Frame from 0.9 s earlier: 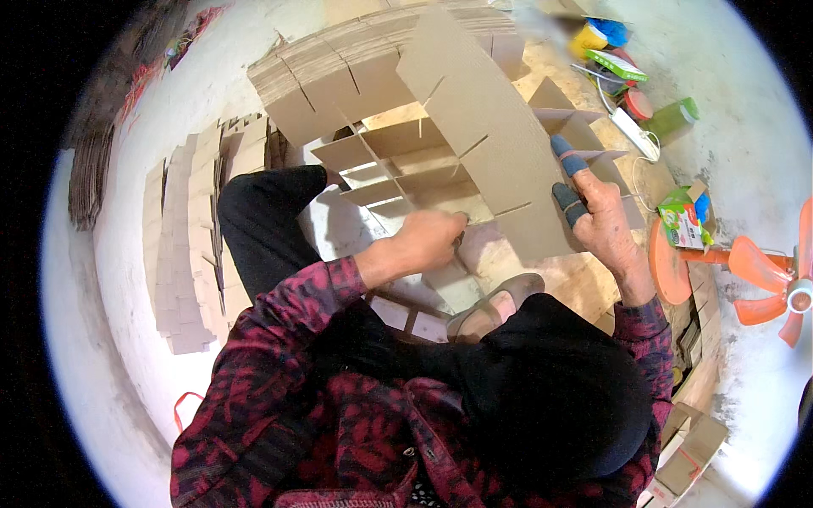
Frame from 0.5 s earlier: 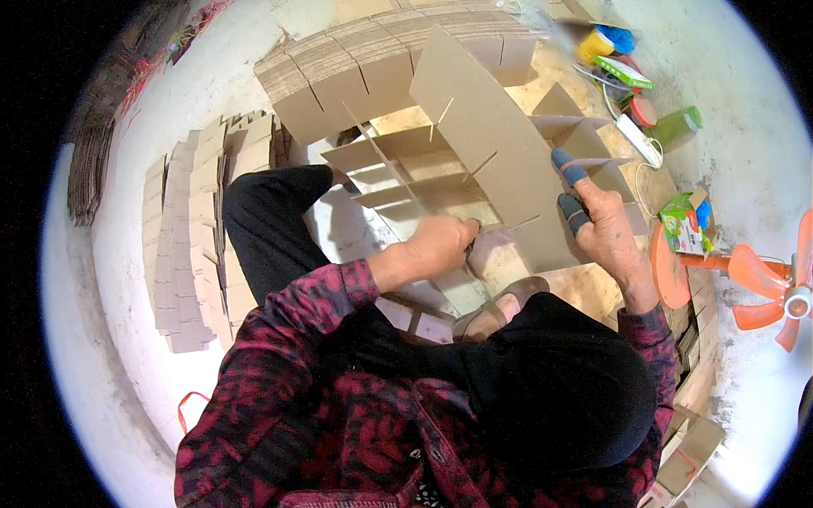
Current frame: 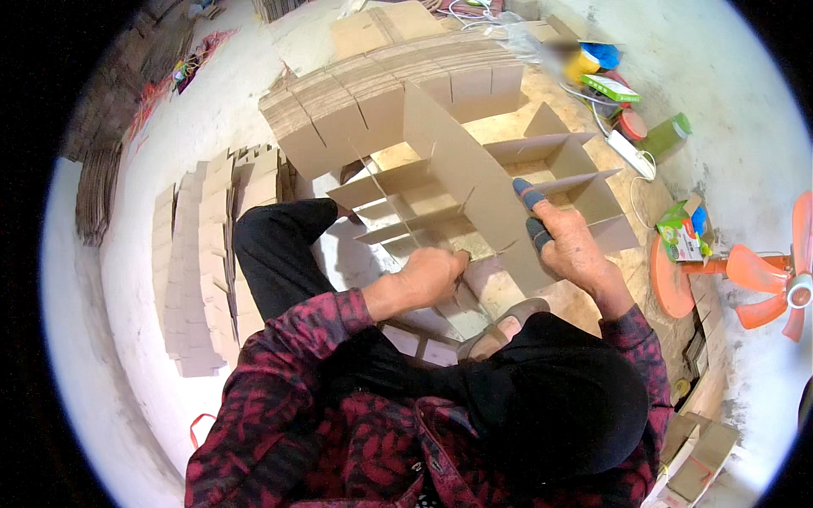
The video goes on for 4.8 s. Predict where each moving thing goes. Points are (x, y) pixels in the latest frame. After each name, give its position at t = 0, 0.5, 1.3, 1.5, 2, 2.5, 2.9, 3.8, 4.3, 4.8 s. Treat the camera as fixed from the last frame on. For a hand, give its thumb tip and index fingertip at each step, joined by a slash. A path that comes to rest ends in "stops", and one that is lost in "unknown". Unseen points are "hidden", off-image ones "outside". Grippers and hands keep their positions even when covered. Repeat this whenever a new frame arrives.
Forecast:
cardboard divider grid: (476, 203) (479, 196) (473, 209) (474, 203) (467, 201) (455, 207) (456, 202) (475, 204) stops
slotted cardboard strip: (470, 184) (442, 199) (428, 196) (430, 195) (429, 192) (429, 193) (431, 188) (428, 192) stops
slotted cardboard strip: hidden hidden (680, 306) (636, 219) (546, 178) (518, 177) (500, 185) (482, 188) stops
slotted cardboard strip: hidden hidden hidden (600, 188) (598, 164) (549, 153) (549, 153) (635, 205) (623, 185) (585, 167)
left hand: (447, 280)/(454, 266) (437, 269)/(445, 255) (462, 266)/(469, 256) (471, 268)/(480, 256) (468, 269)/(477, 257) (478, 270)/(482, 257) (480, 267)/(487, 254) (510, 260)/(520, 249) (522, 266)/(526, 256) (524, 268)/(525, 261)
right hand: (545, 227)/(523, 189) (510, 257)/(503, 241) (660, 367)/(661, 367) (664, 269)/(660, 260) (601, 235)/(608, 196) (578, 220)/(572, 182) (547, 229)/(537, 196) (652, 222)/(656, 211) (622, 196)/(619, 168) (589, 211)/(584, 196)

